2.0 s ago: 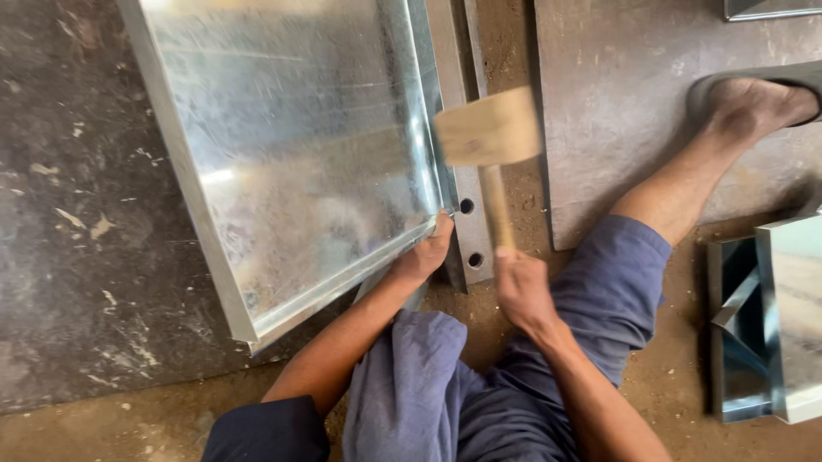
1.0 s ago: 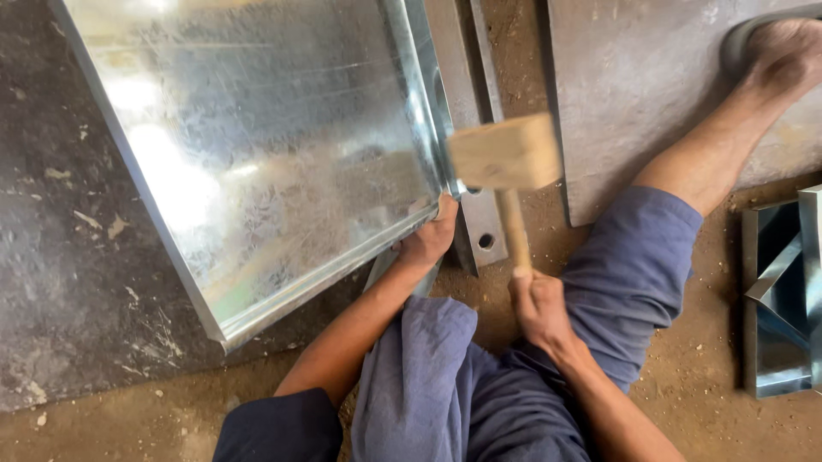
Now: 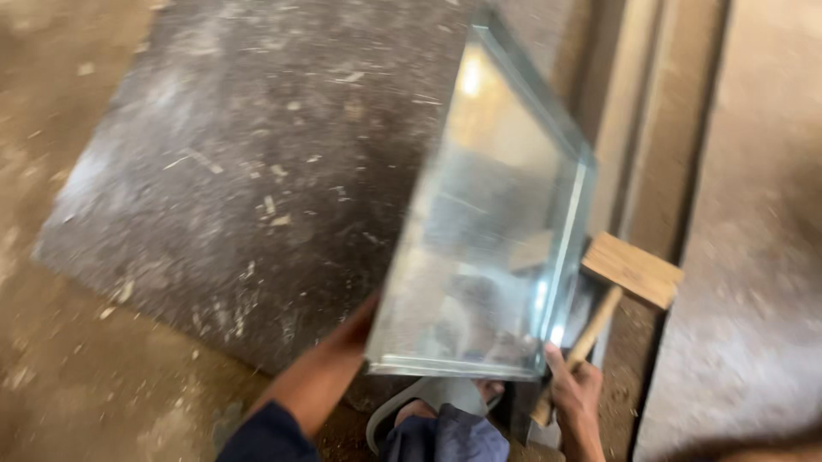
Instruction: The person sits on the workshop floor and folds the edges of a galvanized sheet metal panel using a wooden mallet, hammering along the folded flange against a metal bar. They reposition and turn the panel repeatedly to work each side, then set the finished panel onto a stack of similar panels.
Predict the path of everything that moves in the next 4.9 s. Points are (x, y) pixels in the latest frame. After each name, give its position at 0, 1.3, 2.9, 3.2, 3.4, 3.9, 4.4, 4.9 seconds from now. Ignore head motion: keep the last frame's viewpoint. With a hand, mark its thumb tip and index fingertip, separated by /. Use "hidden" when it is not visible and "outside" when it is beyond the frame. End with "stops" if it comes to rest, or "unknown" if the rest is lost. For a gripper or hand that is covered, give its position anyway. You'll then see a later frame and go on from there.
square galvanized sheet metal panel: (491, 225) (497, 223) (481, 231) (474, 227) (474, 226) (471, 221) (466, 225) (466, 228)
wooden mallet: (622, 285) (647, 254) (623, 332) (672, 282) (808, 297) (637, 216) (768, 211) (648, 215)
left hand: (432, 252)/(457, 225) (487, 90)/(491, 79) (462, 84)/(461, 68) (440, 93)/(451, 64) (434, 95)/(448, 60) (422, 98)/(445, 50) (418, 102)/(441, 52) (422, 105)/(442, 57)
right hand: (549, 338)/(546, 359) (603, 335)/(604, 363) (596, 442)/(586, 461) (598, 374)/(593, 400) (647, 375)/(617, 388) (612, 317)/(593, 341) (647, 291)/(617, 313) (621, 287)/(603, 320)

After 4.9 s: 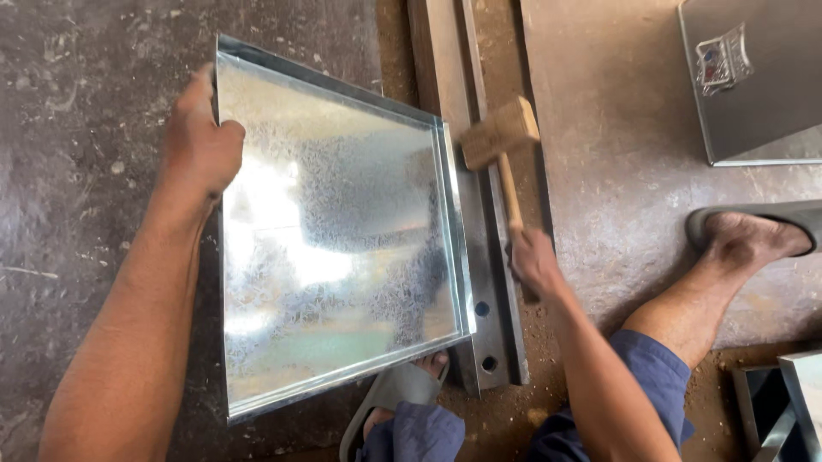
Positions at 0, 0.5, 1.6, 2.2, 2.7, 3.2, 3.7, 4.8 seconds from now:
square galvanized sheet metal panel: (340, 231) (331, 236) (327, 224) (323, 229) (326, 227) (332, 229) (334, 231) (339, 235)
wooden mallet: (502, 149) (504, 204) (558, 269) (552, 328) (529, 333) (502, 271) (576, 227) (526, 135)
left hand: (227, 122)/(225, 63) (261, 249)/(241, 211) (257, 273)/(249, 246) (259, 274)/(250, 246) (264, 269)/(257, 240) (265, 266)/(253, 234) stops
right hand: (507, 222)/(504, 259) (464, 292)/(486, 316) (530, 380)/(526, 406) (533, 430)/(525, 453) (528, 430)/(522, 461) (524, 365)/(517, 393) (522, 311)/(515, 337) (511, 232)/(503, 268)

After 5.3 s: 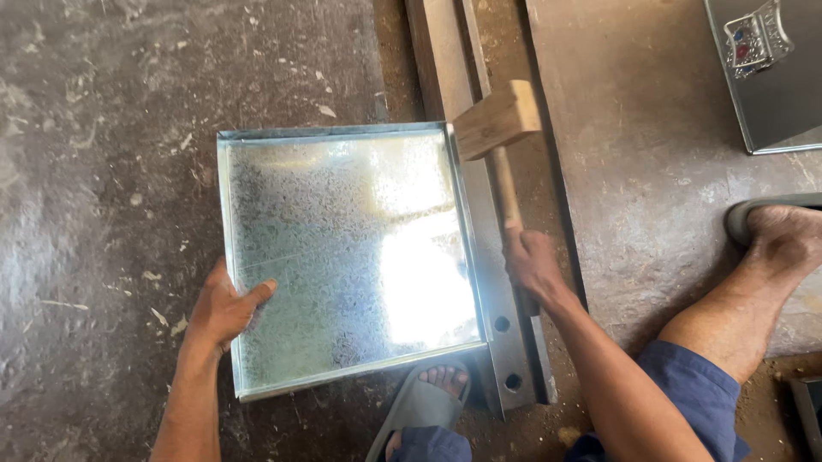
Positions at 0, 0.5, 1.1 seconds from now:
wooden mallet: (497, 139) (491, 137) (514, 212)
right hand: (517, 220)/(514, 260) (510, 212)/(510, 252) (531, 309)/(537, 346)

